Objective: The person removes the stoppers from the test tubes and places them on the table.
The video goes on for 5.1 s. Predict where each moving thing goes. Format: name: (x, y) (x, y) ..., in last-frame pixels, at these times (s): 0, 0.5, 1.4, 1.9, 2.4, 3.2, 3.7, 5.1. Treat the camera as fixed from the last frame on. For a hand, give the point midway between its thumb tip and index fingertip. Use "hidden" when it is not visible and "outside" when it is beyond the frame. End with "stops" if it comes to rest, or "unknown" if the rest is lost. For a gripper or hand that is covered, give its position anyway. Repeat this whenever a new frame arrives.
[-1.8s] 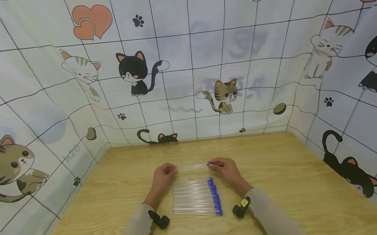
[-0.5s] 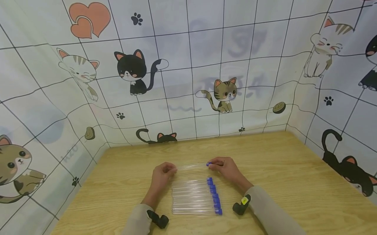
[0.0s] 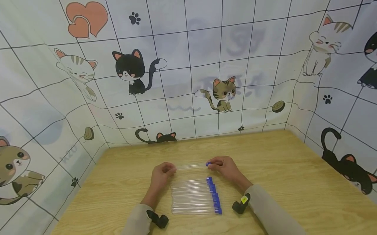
clear test tube: (191, 166) (191, 166) (179, 162) (186, 169) stops
blue stopper: (209, 164) (208, 162) (219, 156) (217, 160) (215, 164) stops
left hand: (177, 169) (177, 168) (167, 166) (172, 169) (173, 169) (175, 169) (174, 168) (168, 167)
right hand: (211, 165) (210, 164) (221, 157) (219, 161) (217, 164) (217, 165) (216, 164) (221, 158)

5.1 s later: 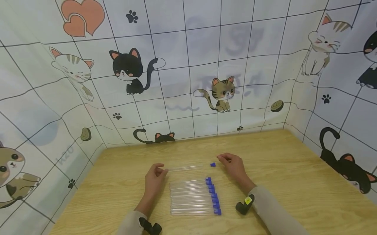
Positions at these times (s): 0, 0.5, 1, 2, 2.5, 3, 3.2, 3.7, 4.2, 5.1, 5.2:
clear test tube: (189, 181) (189, 181) (189, 181) (191, 178) stops
blue stopper: (208, 179) (208, 179) (208, 179) (209, 175) (209, 171) (210, 169) (210, 170) (211, 170) (211, 170) (210, 173) (210, 173)
left hand: (167, 168) (172, 175) (174, 180) (175, 181) (176, 175) (178, 176) stops
right hand: (220, 158) (216, 167) (212, 175) (212, 175) (212, 172) (212, 170) (211, 171) (212, 170) (213, 170) stops

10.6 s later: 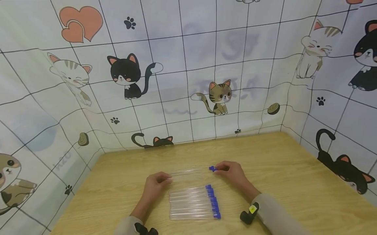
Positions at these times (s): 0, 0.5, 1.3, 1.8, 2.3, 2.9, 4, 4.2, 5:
left hand: (174, 179) (175, 181) (175, 182) (175, 182) (173, 177) (176, 186) stops
right hand: (218, 171) (217, 171) (216, 173) (216, 170) (220, 162) (229, 158) (212, 184) stops

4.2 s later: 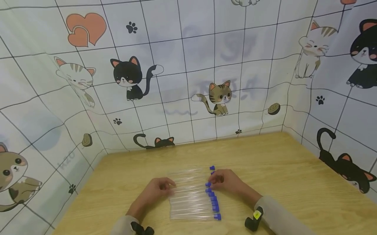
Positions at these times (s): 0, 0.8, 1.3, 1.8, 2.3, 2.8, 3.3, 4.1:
clear test tube with blue stopper: (191, 187) (192, 186) (194, 182) (194, 178) (194, 177) (195, 177) (195, 177) (192, 176)
left hand: (177, 190) (177, 188) (177, 184) (180, 182) (180, 180) (180, 180) (181, 182) (177, 178)
right hand: (212, 184) (212, 182) (212, 179) (212, 176) (213, 175) (213, 174) (214, 173) (211, 177)

